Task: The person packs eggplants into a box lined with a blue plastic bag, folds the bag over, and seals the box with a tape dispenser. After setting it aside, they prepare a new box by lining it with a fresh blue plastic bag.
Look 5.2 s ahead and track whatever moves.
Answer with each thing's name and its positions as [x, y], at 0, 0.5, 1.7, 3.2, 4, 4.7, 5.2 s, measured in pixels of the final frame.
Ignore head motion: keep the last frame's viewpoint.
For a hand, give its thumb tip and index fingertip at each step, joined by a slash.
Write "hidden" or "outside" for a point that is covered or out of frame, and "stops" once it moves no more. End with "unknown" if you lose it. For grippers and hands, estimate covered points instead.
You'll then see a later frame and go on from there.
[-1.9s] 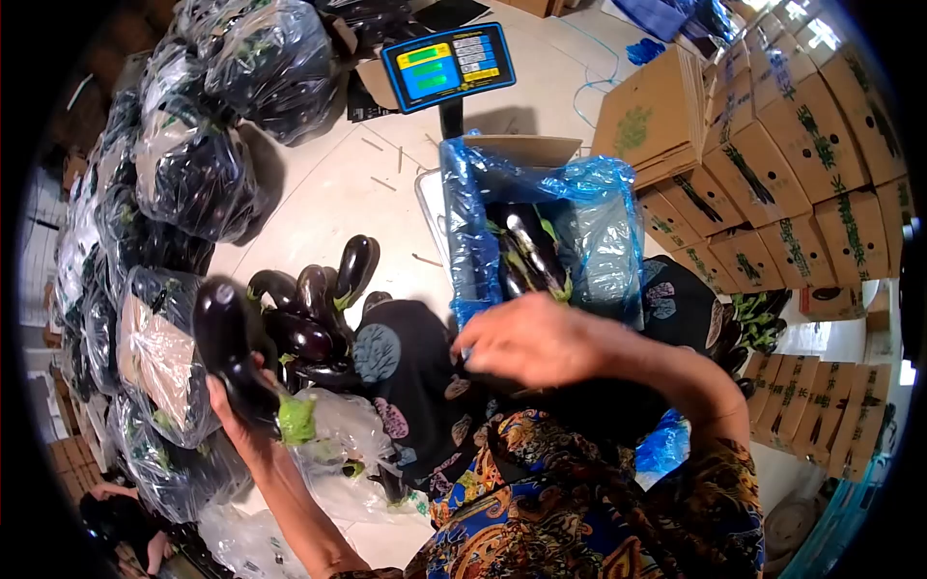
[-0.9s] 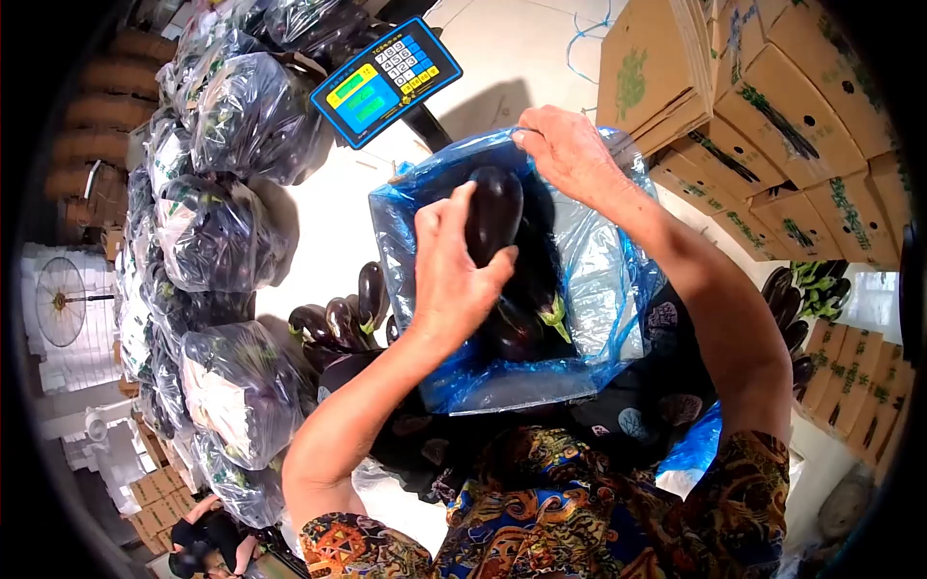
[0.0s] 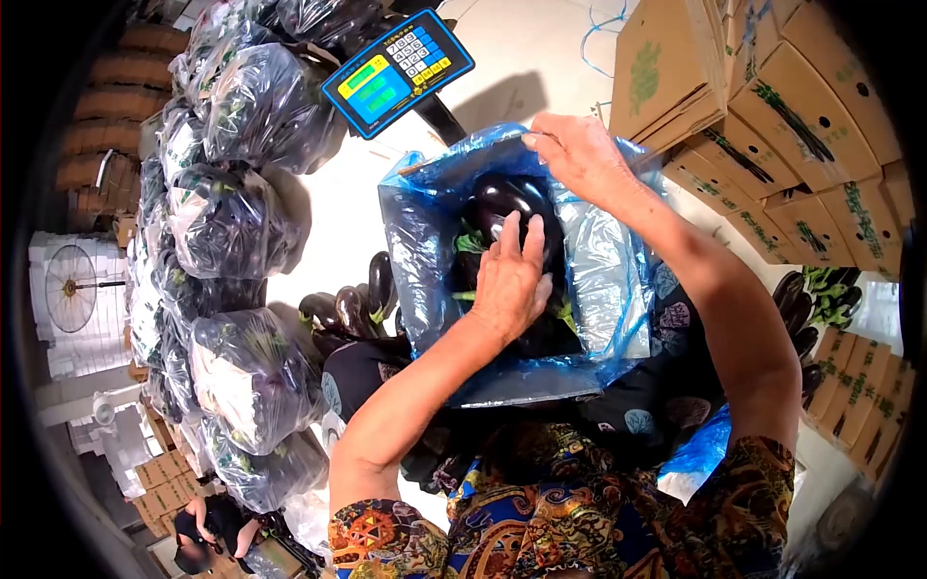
curved eggplant: [504, 211] [499, 223] [422, 222] [459, 223] [473, 224] [463, 212] [308, 211]
long slender eggplant: [552, 282] [552, 282] [545, 261] [548, 265] [555, 275] stops
left hand: [541, 277]/[536, 217] [515, 248]/[479, 198] [397, 243]/[399, 231] [482, 255]/[452, 204] [484, 253]/[451, 208] [464, 243]/[429, 201] [289, 286]/[258, 253]
right hand: [528, 139]/[533, 136] [526, 157]/[521, 138] [502, 210]/[496, 185] [507, 219]/[505, 204] [516, 259]/[514, 245] [504, 268]/[507, 242] [479, 259]/[487, 221]

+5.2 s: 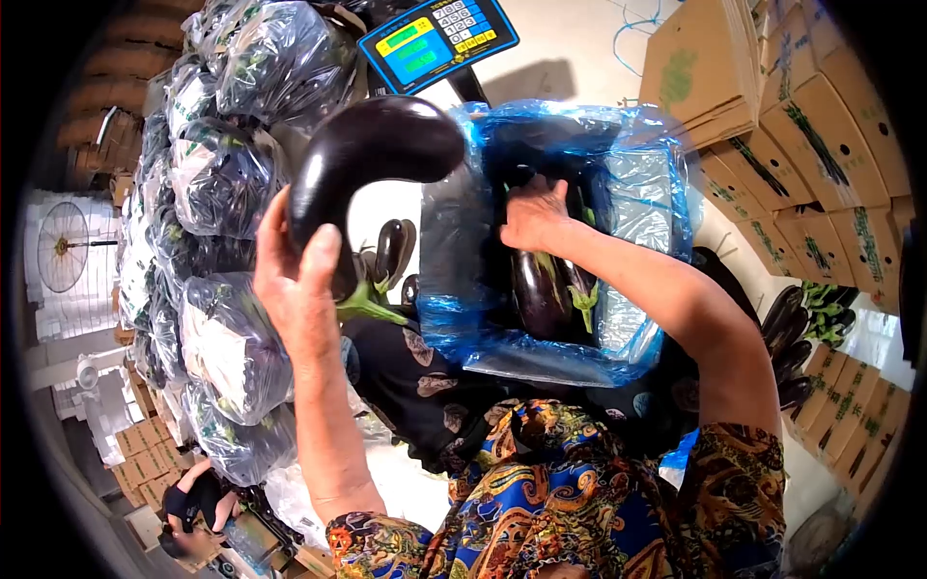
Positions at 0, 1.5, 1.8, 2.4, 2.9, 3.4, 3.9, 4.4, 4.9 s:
curved eggplant: [345, 156] [388, 284] stops
large eggplant with split scar: hidden hidden hidden hidden [389, 459] [310, 432] [621, 262] [560, 244] [467, 241]
eggplant with yellow-brown streaks: [539, 282] hidden hidden hidden hidden hidden [510, 207] stops
long slender eggplant: [577, 263] hidden hidden hidden hidden hidden [548, 224] [557, 235] [566, 247]
cardboard box: [547, 249] [578, 231] [527, 244] [549, 235] [537, 243] [559, 246] stops
blue plastic liner bag: [552, 246] [575, 220] [529, 237] [545, 218] [533, 227] [564, 243] stops
clear plastic bag: hidden [319, 431] [389, 414] [399, 418] [376, 445] stops
left hand: [328, 227]/[289, 191] [351, 405]/[346, 394] [376, 443]/[376, 439] [390, 410]/[380, 410] [355, 504]/[369, 488] [210, 445]/[258, 388] [536, 298]/[540, 244] [548, 256]/[554, 210] [407, 252]/[441, 148]
right hand: [508, 232]/[518, 195] [493, 193]/[491, 174] [383, 259]/[394, 250] [394, 305]/[399, 296] [358, 323]/[353, 316] [368, 468]/[289, 398] [621, 257]/[616, 230] [581, 311]/[610, 188] [548, 232]/[551, 225]

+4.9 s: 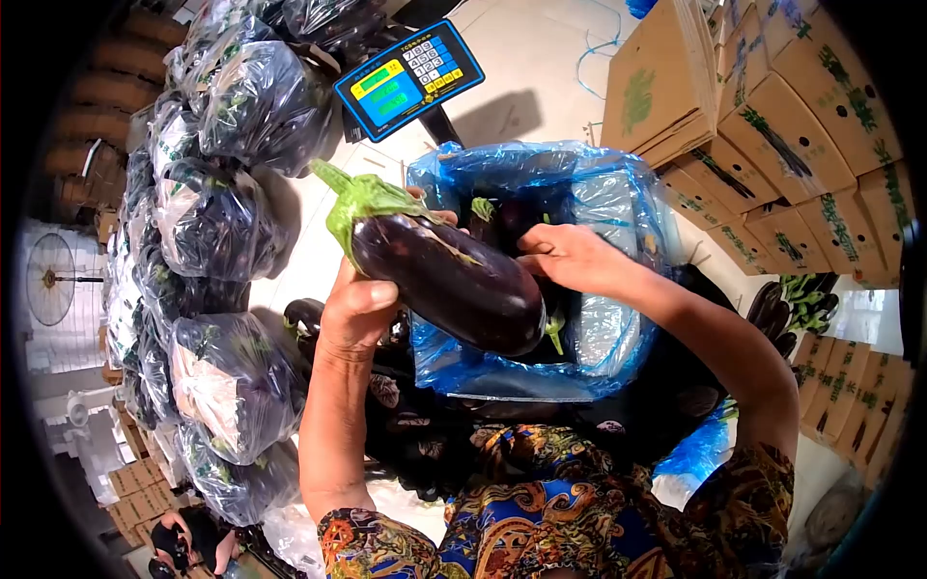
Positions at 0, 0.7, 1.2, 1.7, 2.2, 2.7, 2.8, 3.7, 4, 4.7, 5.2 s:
large eggplant with split scar: [442, 275] [369, 283] [425, 286] [501, 289] [494, 298] [487, 284] [487, 284] [487, 284] [494, 297] stops
eggplant with yellow-brown streaks: [484, 232] [491, 272] [547, 250] [622, 266] [628, 267] [420, 215] [340, 214] [344, 316] stops
long slender eggplant: [545, 282] [545, 282] [545, 282] [545, 282] [545, 282] [545, 282] [545, 282] [529, 254] [533, 259] [555, 229] [561, 236]
left hand: [389, 288]/[414, 190] [301, 235]/[354, 214] [376, 219]/[418, 225] [498, 239]/[474, 224] [501, 261]/[494, 218] [450, 304]/[394, 213] [378, 279]/[331, 210] [401, 266]/[399, 218] [500, 232]/[479, 185] [511, 240]/[486, 206] [511, 237]/[487, 207]
right hand: [518, 261]/[522, 254] [457, 224]/[479, 203] [504, 191]/[524, 182] [614, 177]/[600, 179] [628, 185]/[604, 178] [557, 209]/[524, 202] [536, 247]/[530, 230] [525, 309]/[558, 281] [532, 301]/[559, 273] [571, 211]/[587, 227] [604, 236]/[586, 243]

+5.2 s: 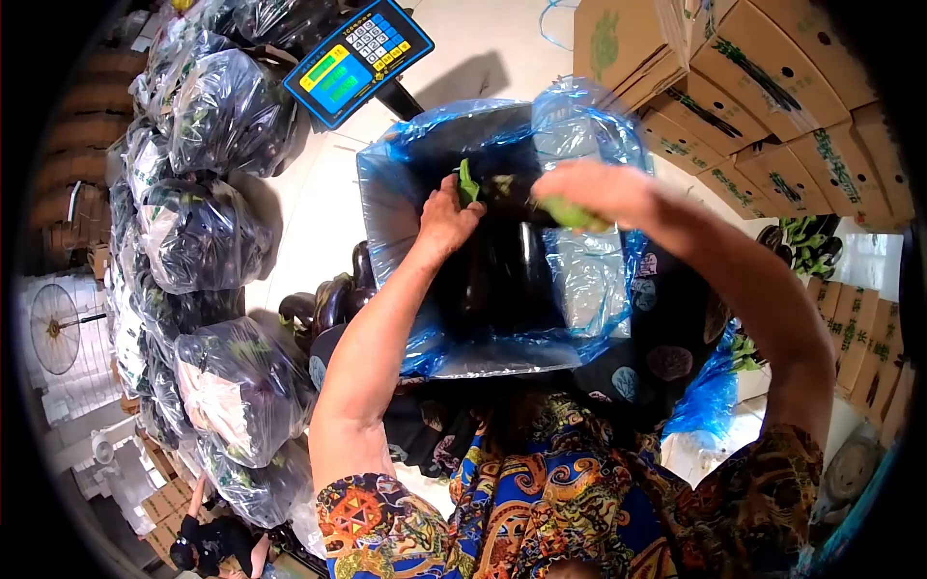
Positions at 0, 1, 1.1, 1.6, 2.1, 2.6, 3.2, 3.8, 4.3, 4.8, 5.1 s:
large eggplant with split scar: [472, 263] [456, 262] [456, 276] [461, 271] hidden hidden hidden hidden hidden hidden hidden
long slender eggplant: [519, 195] [617, 182] [601, 190] [503, 214] [456, 214] [447, 218] [458, 227] [449, 232] [453, 239] stops
plump glossy eggplant: [527, 261] [506, 224] [509, 230] [511, 268] [511, 268] [493, 213] [504, 202] [503, 214] [499, 222] stops
cardboard box: [500, 243] [500, 243] [500, 243] [500, 243] [500, 243] [500, 243] [500, 243] [500, 243] [458, 245] [465, 226] [494, 249]
blue plastic liner bag: [504, 239] [504, 239] [504, 239] [504, 239] [504, 239] [504, 239] [504, 239] [504, 239] [459, 251] [452, 222] [482, 242]
left hand: [479, 203]/[452, 175] [515, 271]/[507, 221] [503, 232]/[458, 208] [512, 229]/[499, 213] [456, 235]/[468, 228] [496, 274]/[440, 218] [510, 278]/[479, 262] [474, 291]/[474, 248] [438, 252]/[423, 206] [364, 221]/[337, 175] [384, 189]/[377, 170]
right hand: [561, 190]/[548, 200] [702, 192]/[655, 181] [695, 203]/[648, 190] [553, 239]/[539, 215] [474, 237]/[493, 211] [517, 263]/[510, 241] [528, 249]/[515, 231] [521, 252]/[505, 232] [516, 175]/[495, 113] [561, 181]/[546, 93] [565, 177]/[557, 111]

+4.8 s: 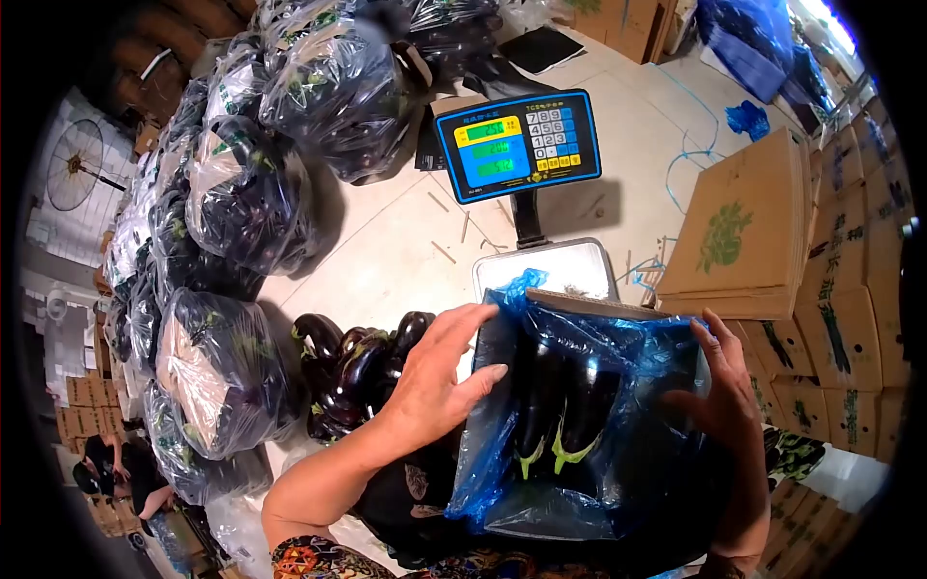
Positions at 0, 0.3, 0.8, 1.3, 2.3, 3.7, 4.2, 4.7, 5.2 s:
blue plastic liner bag: [579, 417] [572, 416] [587, 402] [591, 434] [585, 457] [587, 422] [565, 385] [590, 412] [581, 406]
left hand: [497, 374]/[489, 307] [506, 321]/[503, 291] [529, 266]/[536, 259] [547, 364]/[565, 324] [455, 486]/[501, 459] [554, 342]/[562, 331] [607, 419]/[611, 411] [599, 415]/[610, 410] [539, 419]/[546, 407]
right hand: [669, 403]/[700, 321] [659, 379]/[683, 317] [708, 312]/[705, 301] [614, 459]/[623, 436] [617, 527]/[637, 502] [600, 409]/[582, 385] [555, 329]/[554, 323] [550, 438]/[542, 421] [565, 448]/[565, 435]

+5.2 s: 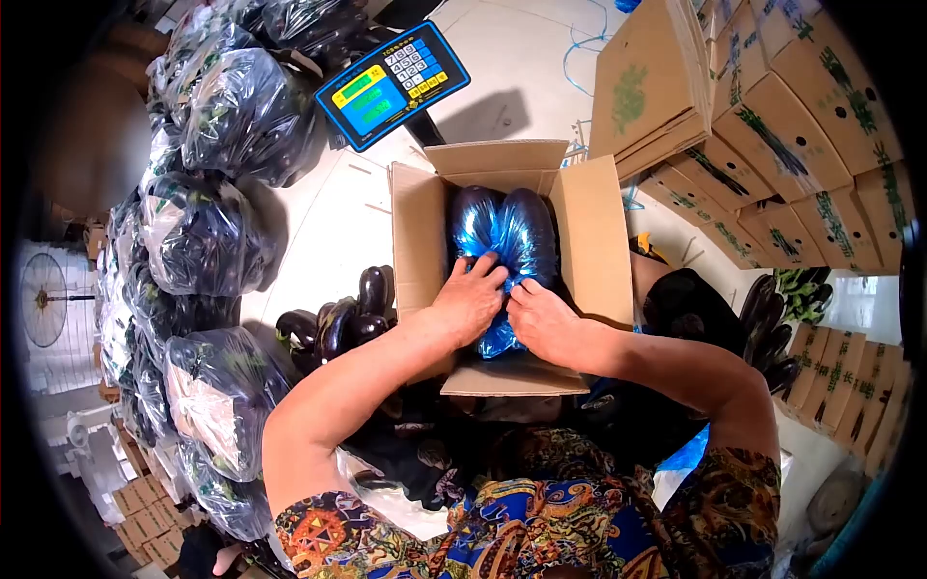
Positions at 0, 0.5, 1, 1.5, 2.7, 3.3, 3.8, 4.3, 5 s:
cardboard box: [510, 271] [509, 268] [508, 275] [508, 272] [505, 270] [512, 273] [515, 272] [520, 254] [517, 262]
yellow tape dispenser: [646, 246] [646, 246] [646, 246] [646, 246] [646, 246] hidden hidden [651, 265] [655, 214]
left hand: [489, 307]/[493, 295] [486, 213]/[503, 176] [506, 252]/[501, 213] [490, 320]/[502, 224] [514, 228]/[504, 179] [511, 195]/[491, 159] [505, 196]/[494, 166] [497, 181]/[497, 171] [508, 172]/[503, 145]
right hand: [528, 329]/[525, 318] [508, 317]/[505, 300] [514, 402]/[511, 374] [531, 322]/[519, 274] [523, 279]/[531, 234] [513, 224]/[516, 171] [524, 202]/[521, 163] [656, 284]/[668, 255] [656, 244]/[652, 202]

